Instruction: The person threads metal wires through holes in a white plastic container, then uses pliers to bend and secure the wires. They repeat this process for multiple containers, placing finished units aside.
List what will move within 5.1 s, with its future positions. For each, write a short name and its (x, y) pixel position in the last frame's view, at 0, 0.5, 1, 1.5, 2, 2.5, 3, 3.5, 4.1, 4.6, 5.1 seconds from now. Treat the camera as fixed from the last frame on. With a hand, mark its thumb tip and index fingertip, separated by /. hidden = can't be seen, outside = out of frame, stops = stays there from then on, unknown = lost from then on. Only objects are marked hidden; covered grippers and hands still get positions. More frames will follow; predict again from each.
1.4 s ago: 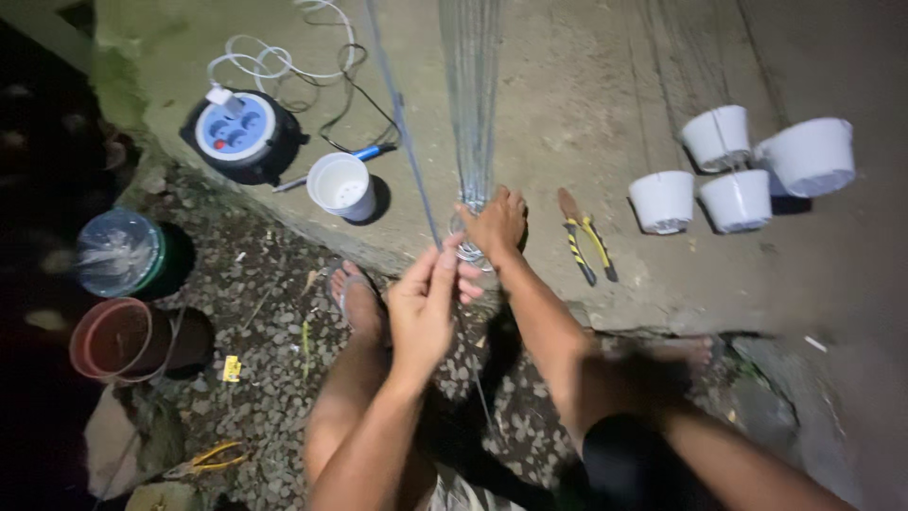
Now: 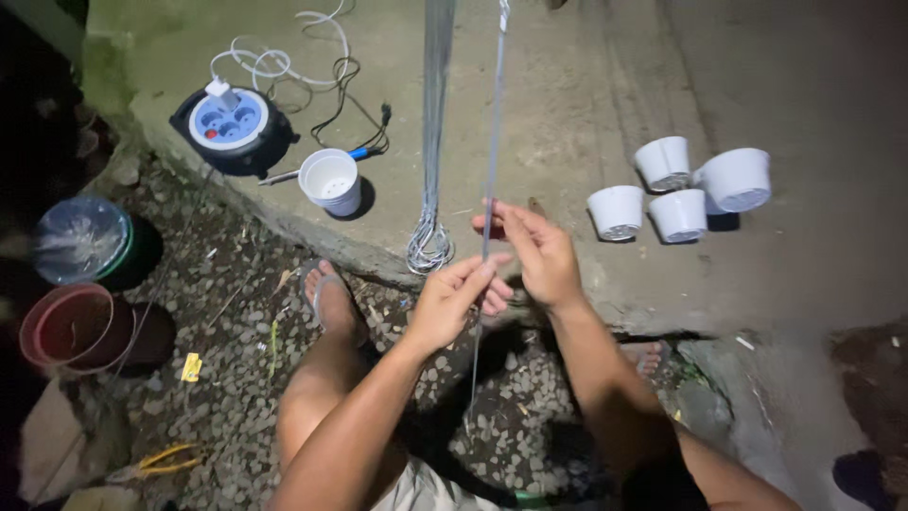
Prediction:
three-strand metal wire hanger with hook: (492, 163) (551, 273) (571, 306) (566, 310) (523, 306) (525, 314) (544, 325) (536, 328) (538, 317) (523, 314) (509, 302)
left hand: (487, 267)/(509, 261) (500, 277)/(499, 215) (594, 275)/(620, 220) (577, 291)/(605, 233) (535, 288)/(541, 242) (534, 297)/(542, 253) (559, 324)/(568, 283) (556, 317)/(571, 286) (560, 299)/(573, 265) (537, 305)/(565, 262) (518, 274)/(542, 240)
right hand: (514, 229)/(494, 219) (539, 311)/(532, 294) (580, 341)/(566, 326) (565, 335)/(565, 320) (538, 322)/(546, 321) (542, 327)/(551, 318) (537, 352)/(544, 350) (537, 347)/(545, 347) (533, 377)/(546, 367) (520, 369)/(522, 364) (526, 394)/(519, 383)

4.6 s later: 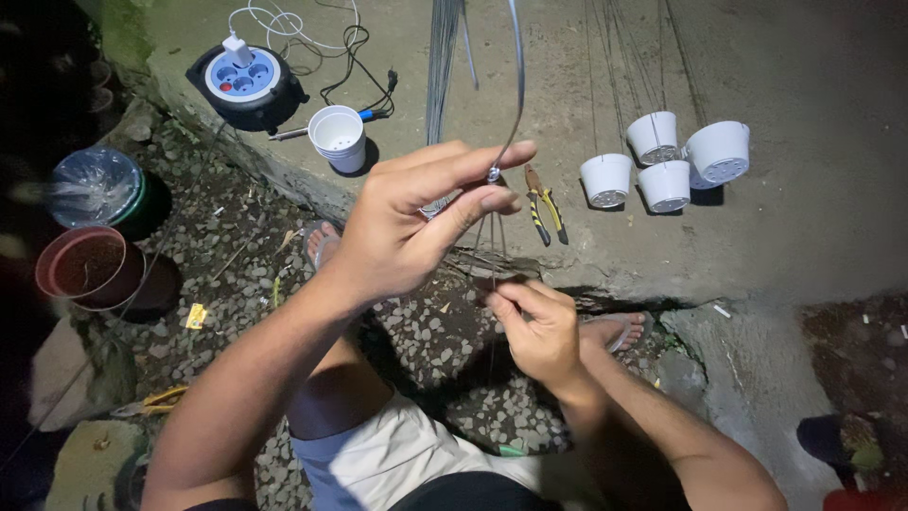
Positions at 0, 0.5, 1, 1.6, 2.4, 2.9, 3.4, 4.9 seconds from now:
three-strand metal wire hanger with hook: (492, 230) (480, 217) (493, 182) (513, 137) (487, 173) (499, 182) (496, 192) (499, 202)
yellow and black pliers: (542, 204) (542, 204) (542, 204) (542, 204) (540, 183) (539, 174) (561, 196) (576, 232)
left hand: (499, 199)/(522, 150) (481, 170)/(502, 130) (489, 108)/(504, 63) (469, 259)/(457, 247) (489, 281)/(496, 285) (490, 287)/(501, 283) (492, 293)/(501, 285) (494, 298)/(502, 297)
right hand: (494, 297)/(496, 292) (498, 318)/(493, 309) (503, 369)/(494, 363) (503, 240)/(493, 237) (507, 169)/(502, 178) (528, 213)/(555, 200) (574, 219)/(566, 221) (572, 280)/(553, 278)

